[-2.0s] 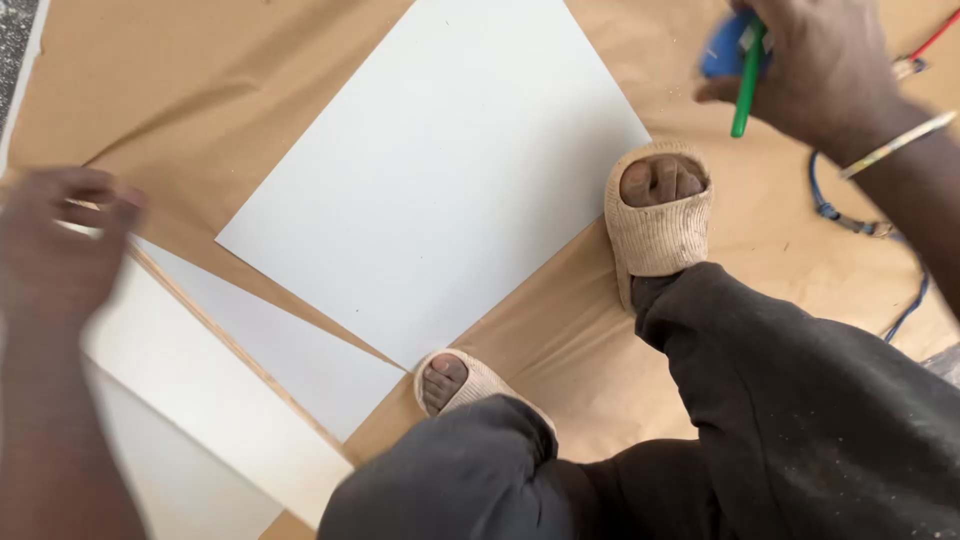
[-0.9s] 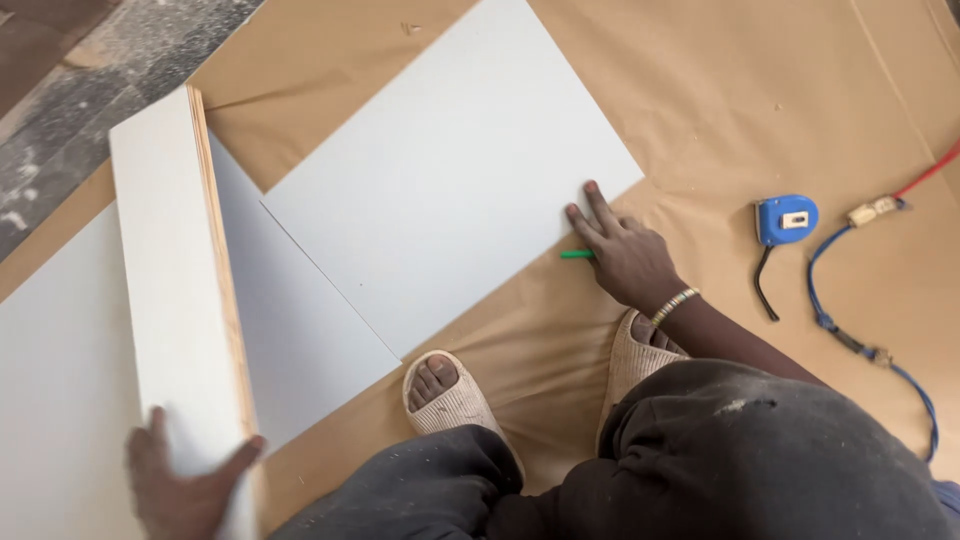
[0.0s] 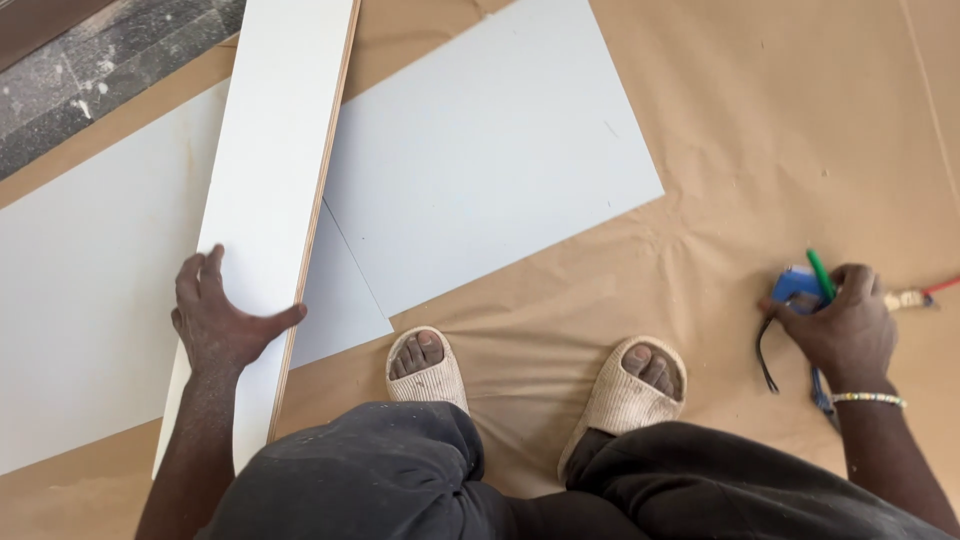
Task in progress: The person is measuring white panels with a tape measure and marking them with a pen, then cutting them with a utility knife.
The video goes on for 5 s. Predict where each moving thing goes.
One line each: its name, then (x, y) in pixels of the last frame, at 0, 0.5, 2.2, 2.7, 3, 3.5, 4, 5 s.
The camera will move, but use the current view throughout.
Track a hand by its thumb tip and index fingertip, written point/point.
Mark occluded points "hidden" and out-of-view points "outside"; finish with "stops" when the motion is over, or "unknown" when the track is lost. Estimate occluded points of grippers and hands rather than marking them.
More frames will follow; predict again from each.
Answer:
blue tape measure: (799, 288) (567, 324) (635, 96) (638, 106) (640, 111) (643, 121) (635, 116) (625, 103)
green pen: (821, 274) (579, 345) (620, 124) (621, 136) (622, 143) (623, 155) (613, 148) (603, 139)
long white plywood board: (267, 210) (187, 245) stops
small white rectangular panel: (480, 158) (480, 158) (480, 158) (480, 158) (480, 129) (440, 59) stops
left hand: (297, 307)/(208, 249) (471, 315)/(475, 309) (332, 275)/(334, 271) (345, 250)/(347, 255) (345, 252)/(344, 254) (338, 299)/(338, 301) (346, 301)/(345, 306) (367, 273)/(340, 264)
right hand: (764, 309)/(840, 285) (564, 351)/(550, 310) (634, 117)/(620, 109) unknown

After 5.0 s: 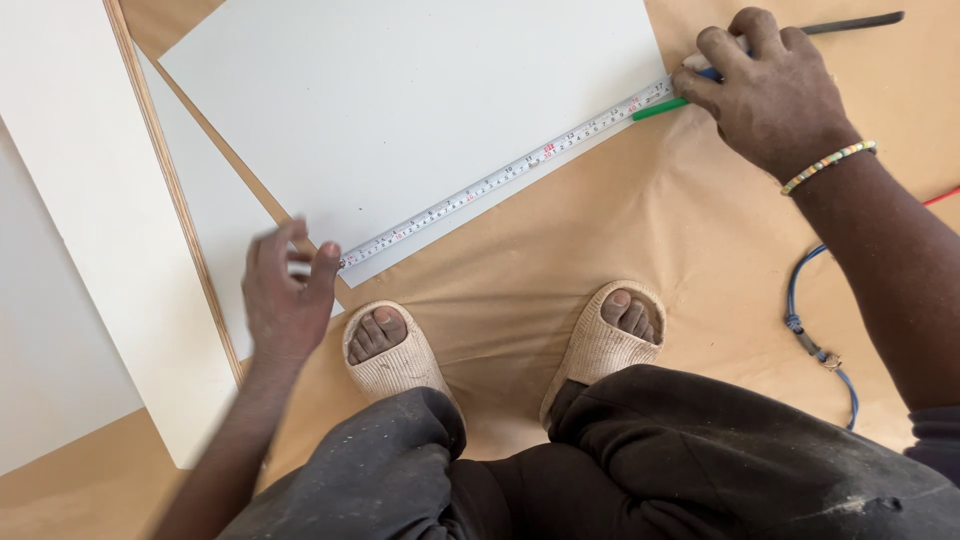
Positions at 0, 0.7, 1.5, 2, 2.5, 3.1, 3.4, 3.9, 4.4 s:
blue tape measure: (705, 66) (730, 58) (705, 66) outside stops
green pen: (660, 108) (668, 104) (642, 108) (641, 83) outside (740, 6) (740, 16) (735, 16) outside
left hand: (341, 247)/(308, 229) (586, 198)/(589, 129) (603, 204)/(603, 125) (619, 190)/(622, 114) (615, 198)/(614, 110) (630, 192)/(622, 99) (632, 192)/(623, 99) (632, 187)/(622, 95) (625, 184)/(616, 92)
right hand: (708, 90)/(685, 78) (718, 82)/(708, 75) (685, 105)/(669, 70) (608, 107)/(570, 109) outside (663, 52)/(673, 39) (661, 54)/(681, 41) (656, 50)/(677, 35) (658, 39)/(683, 34)

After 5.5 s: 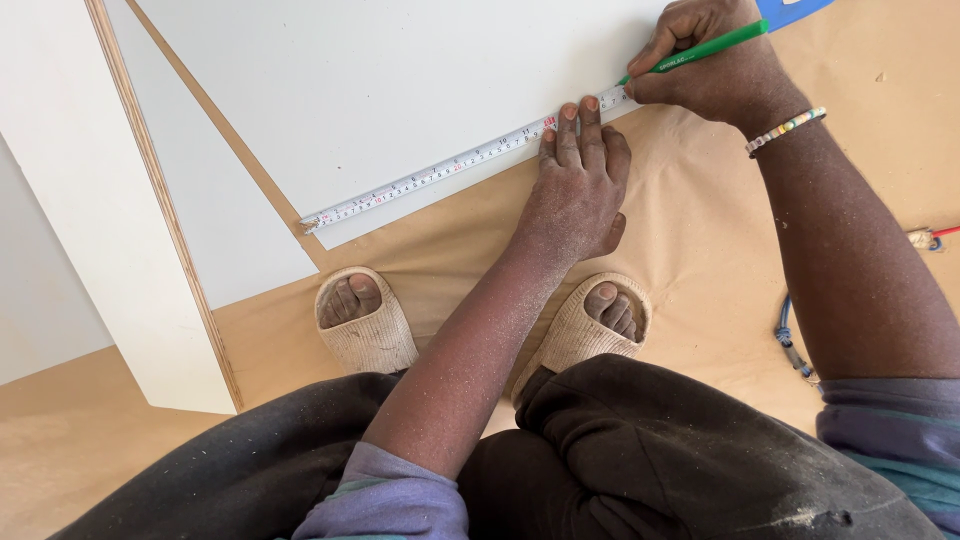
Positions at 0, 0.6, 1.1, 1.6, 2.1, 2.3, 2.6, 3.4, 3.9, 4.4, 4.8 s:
blue tape measure: (792, 9) (792, 9) (792, 9) (792, 9) (792, 9) (792, 9) (752, 118) (705, 249) (774, 273) stops
green pen: (699, 51) (693, 55) (697, 57) (696, 53) (699, 55) (689, 67) (727, 75) (703, 299) (732, 232) (643, 112) (746, 15)
long white plywood board: (98, 177) (98, 177) (98, 177) (98, 177) (98, 177) (98, 177) (98, 177) (98, 177) (40, 39) outside outside
left hand: (617, 211)/(601, 126) (612, 212)/(596, 129) (613, 211)/(599, 127) (612, 206)/(598, 122) (614, 201)/(600, 119) (615, 209)/(600, 125) (608, 212)/(596, 134) (367, 161)/(381, 141) (196, 274)/(72, 219) (6, 187)/outside outside
right hand: (628, 88)/(647, 74) (626, 88)/(645, 78) (628, 87)/(649, 80) (629, 82)/(646, 77) (629, 78)/(644, 67) (630, 89)/(641, 78) (688, 43)/(678, 21) (690, 285)/(720, 226) (703, 210)/(708, 192) (611, 104)/(593, 69) (656, 13)/outside

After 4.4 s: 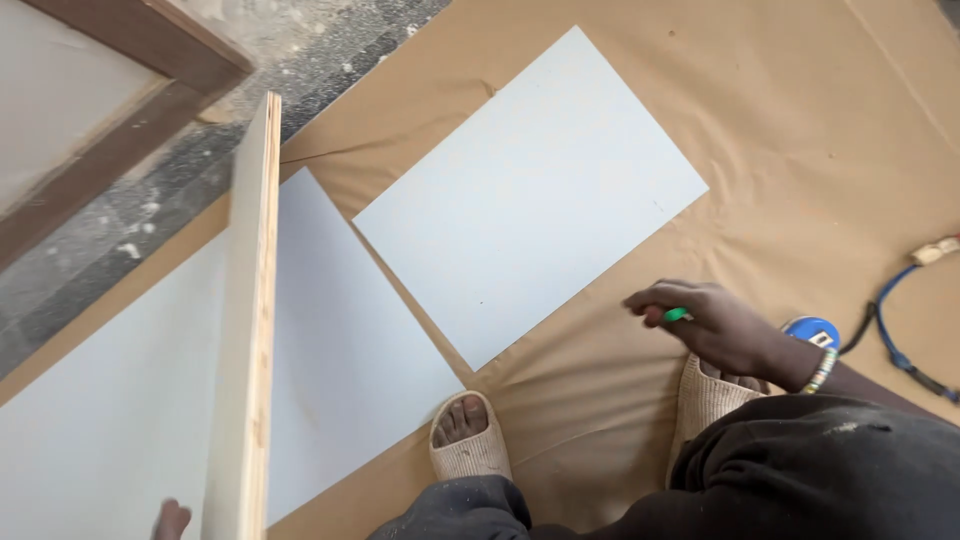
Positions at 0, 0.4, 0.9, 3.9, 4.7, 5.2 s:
green pen: (677, 315) (710, 263) (735, 257) hidden hidden hidden
long white plywood board: (247, 337) (422, 213) (633, 86) (554, 179) (629, 83) (680, 26)
red utility knife: hidden hidden hidden outside (824, 369) (768, 264)
left hand: (208, 532)/(165, 487) (435, 241)/(336, 211) (649, 203)/(548, 200) (484, 138)/(472, 124) (595, 124)/(543, 89) (603, 112)/(554, 72)
right hand: (655, 317)/(632, 300) (667, 280)/(630, 258) (702, 260)/(695, 211) outside (826, 386)/(821, 383) (785, 282)/(787, 247)

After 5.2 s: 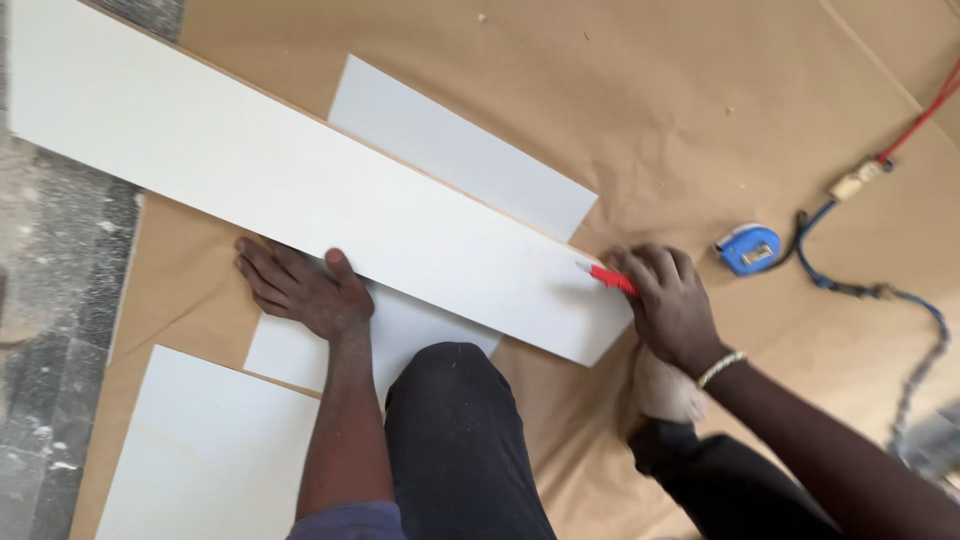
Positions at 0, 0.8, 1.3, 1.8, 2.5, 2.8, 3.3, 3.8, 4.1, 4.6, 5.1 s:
long white plywood board: (300, 177) (345, 213) (366, 207) (357, 219) (362, 235) (365, 229) (359, 224) (347, 207) (335, 212) (310, 207) (304, 219)
red utility knife: (610, 279) (628, 296) (633, 301) (629, 307) (628, 315) (627, 316) (629, 312) (638, 301) (634, 287) (367, 156) (355, 161)
left hand: (332, 247)/(258, 234) (230, 189)/(148, 199) (279, 254)/(331, 132) (289, 272)/(328, 146) (274, 273)/(339, 153) (297, 274)/(349, 147) (266, 274)/(318, 159) (411, 227)/(335, 147) (401, 200)/(339, 192) (391, 199)/(332, 196) (387, 199)/(331, 199)
right hand: (632, 298)/(619, 259) (636, 308)/(633, 271) (635, 314)/(631, 276) (632, 319)/(626, 282) (627, 328)/(623, 291) (629, 329)/(624, 292) (635, 324)/(625, 289) (641, 318)/(634, 283) (644, 312)/(641, 281) (376, 153)/(410, 173) (360, 166)/(397, 174)

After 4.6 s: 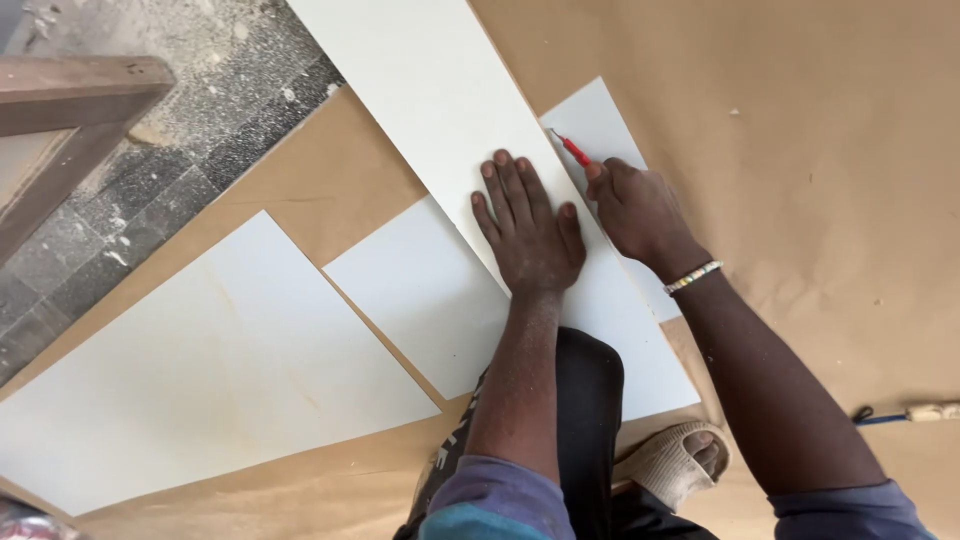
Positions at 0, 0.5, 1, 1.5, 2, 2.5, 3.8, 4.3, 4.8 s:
long white plywood board: (487, 158) (475, 164) (494, 173) (491, 161) (490, 166) (501, 175) (501, 180) (495, 171) (483, 149)
red utility knife: (574, 152) (556, 144) (652, 301) (627, 215) (563, 152) (691, 373) (604, 223) (687, 353) (558, 133)
left hand: (564, 201)/(515, 161) (561, 199)/(511, 162) (566, 210)/(520, 170) (565, 203)/(517, 165) (567, 200)/(516, 161) (579, 225)/(533, 183) (568, 219)/(521, 178) (564, 207)/(515, 166) (558, 191)/(508, 152)
right hand: (597, 167)/(602, 195) (568, 162)/(586, 184) (659, 311)/(679, 332) (639, 234)/(651, 259) (569, 189)/(592, 194) (695, 388)/(711, 412) (615, 246)/(630, 263) (700, 373)/(709, 382) (568, 151)/(588, 179)

